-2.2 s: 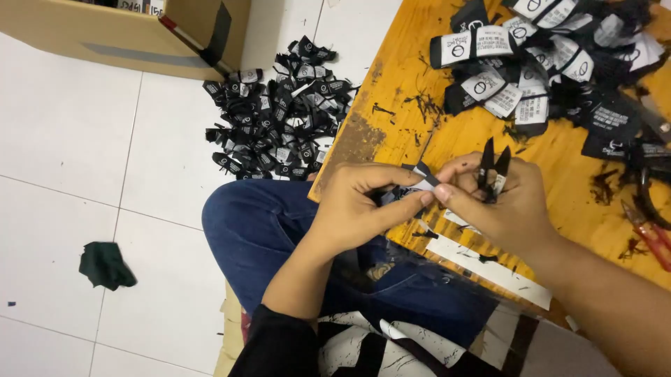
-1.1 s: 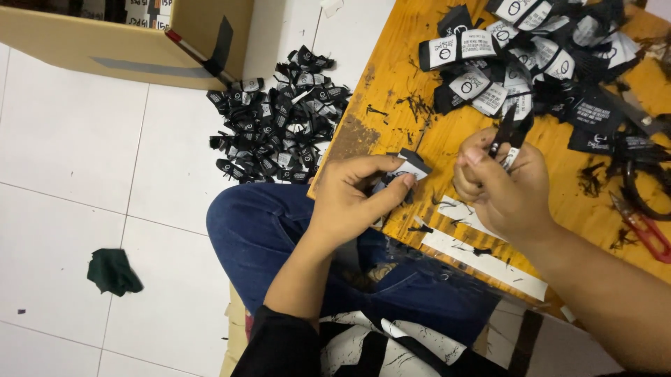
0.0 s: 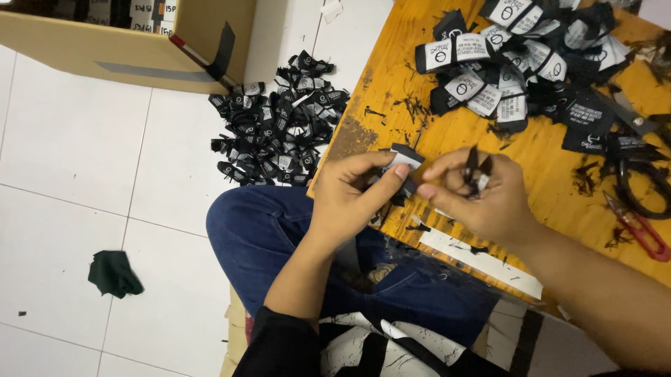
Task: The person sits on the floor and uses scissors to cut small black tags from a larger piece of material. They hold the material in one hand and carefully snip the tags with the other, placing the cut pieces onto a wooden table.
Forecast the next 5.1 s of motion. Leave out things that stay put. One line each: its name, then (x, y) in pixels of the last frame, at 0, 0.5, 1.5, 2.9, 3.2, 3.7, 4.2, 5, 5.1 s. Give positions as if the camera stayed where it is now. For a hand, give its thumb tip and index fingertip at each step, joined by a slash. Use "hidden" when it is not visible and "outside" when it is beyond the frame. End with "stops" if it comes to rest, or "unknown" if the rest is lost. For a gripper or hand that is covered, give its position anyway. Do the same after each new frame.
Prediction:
bundle of black and white fabric tags: (402, 168) (404, 161) (401, 173) (404, 182) (397, 169) (396, 169) (395, 170) (388, 168) (386, 167)
black thread snips: (476, 173) (465, 179) (470, 169) (481, 144) (445, 168) (421, 171) (421, 173) (425, 164) (422, 166)
left hand: (411, 171)/(409, 160) (410, 182)/(401, 154) (411, 184)/(411, 177) (414, 188)/(417, 183) (406, 175)/(406, 168) (402, 171)/(405, 164) (399, 171)/(401, 167) (400, 170)/(395, 163) (397, 169)/(390, 162)
right hand: (420, 189)/(428, 175) (413, 185)/(419, 172) (414, 193)/(426, 175) (441, 151)/(436, 158) (458, 148)/(427, 182) (435, 158)/(427, 199) (431, 156)/(431, 203) (438, 147)/(438, 197) (434, 151)/(435, 200)

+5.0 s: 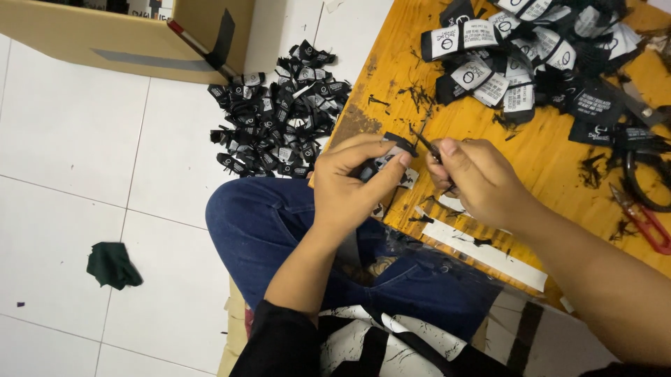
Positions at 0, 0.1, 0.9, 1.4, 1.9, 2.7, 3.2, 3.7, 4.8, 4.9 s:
bundle of black and white fabric tags: (394, 155) (392, 154) (390, 154) (415, 154) (411, 151) (413, 164) (403, 167) (410, 163) (401, 161) (400, 159)
black thread snips: (432, 151) (429, 153) (436, 145) (470, 136) (475, 160) (477, 149) (469, 152) (483, 128) (472, 140) (436, 144)
left hand: (406, 157)/(402, 150) (403, 156)/(397, 149) (400, 149)/(397, 149) (405, 159)/(417, 145) (405, 150)/(409, 134) (417, 167)/(420, 160) (433, 170)/(424, 175) (409, 162)/(411, 169) (412, 160)/(403, 158) (412, 159)/(404, 154)
right hand: (446, 134)/(445, 185) (442, 137)/(441, 188) (450, 134)/(440, 181) (434, 142)/(434, 142) (426, 168)/(429, 152) (432, 155)/(432, 149) (429, 158)/(429, 154) (444, 138)/(438, 134) (495, 131)/(451, 145) (449, 137)/(427, 167)

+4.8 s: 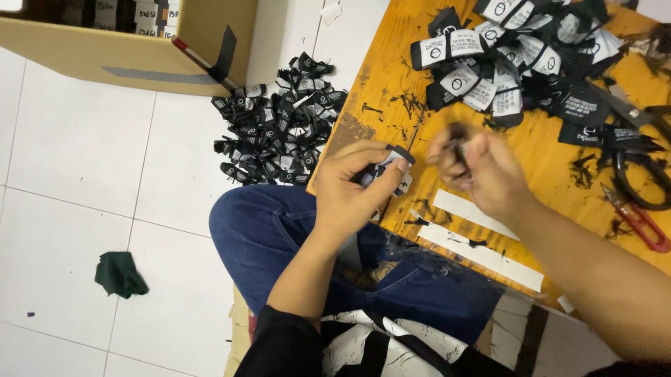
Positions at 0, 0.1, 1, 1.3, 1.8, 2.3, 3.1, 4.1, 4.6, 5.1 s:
black thread snips: (459, 145) (426, 149) (412, 161) (413, 160) (413, 160) (414, 161) (415, 164) (414, 164) (415, 153) (448, 139)
right hand: (480, 135)/(441, 149) (437, 141)/(419, 171) (424, 146)/(424, 191) (425, 146)/(430, 191) (426, 145)/(434, 192) (422, 144)/(435, 195) (425, 146)/(438, 195) (425, 147)/(440, 195) (428, 141)/(440, 190) (418, 148)/(417, 146)

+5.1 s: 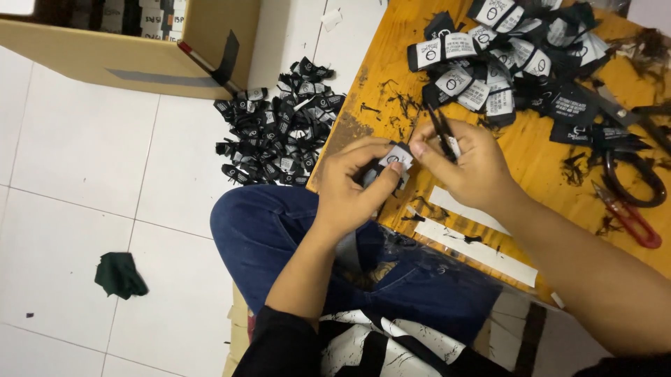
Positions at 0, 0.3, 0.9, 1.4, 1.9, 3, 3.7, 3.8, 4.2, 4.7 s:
bundle of black and white fabric tags: (394, 161) (401, 164) (400, 176) (398, 177) (403, 184) (394, 185) (397, 179) (395, 181) (395, 183) (397, 189)
black thread snips: (442, 135) (454, 131) (454, 169) (443, 185) (456, 172) (447, 165) (449, 166) (449, 168) (449, 170) (458, 165)
left hand: (399, 163)/(401, 159) (404, 166)/(406, 164) (393, 162)/(399, 181) (386, 163)/(386, 195) (393, 176)/(388, 151) (408, 191)/(398, 170) (407, 187)/(394, 191) (411, 191)/(389, 170) (407, 189)/(398, 176) (416, 195)/(412, 184)
right hand: (414, 143)/(413, 142) (422, 142)/(419, 140) (412, 185)/(416, 175) (402, 203)/(404, 188) (420, 181)/(418, 175) (412, 170)/(413, 163) stops

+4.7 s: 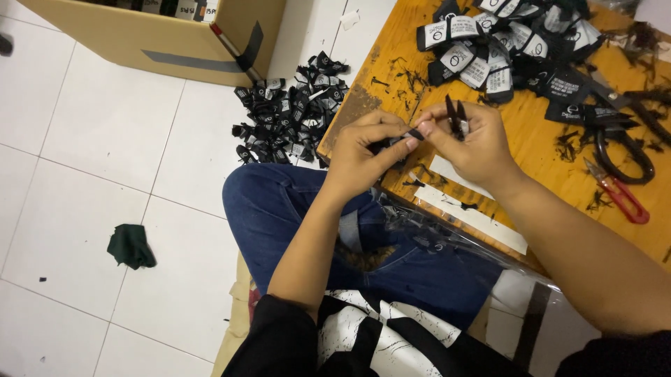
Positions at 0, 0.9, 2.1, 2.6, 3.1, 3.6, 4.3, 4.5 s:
bundle of black and white fabric tags: (401, 139) (390, 131) stops
black thread snips: (456, 117) (422, 121) (415, 123) stops
left hand: (417, 144)/(414, 134) (395, 123)/(391, 118) (401, 121)/(397, 115) stops
right hand: (417, 122)/(418, 118) (430, 110)/(425, 148) (421, 107)/(438, 151) (422, 108)/(439, 152) stops

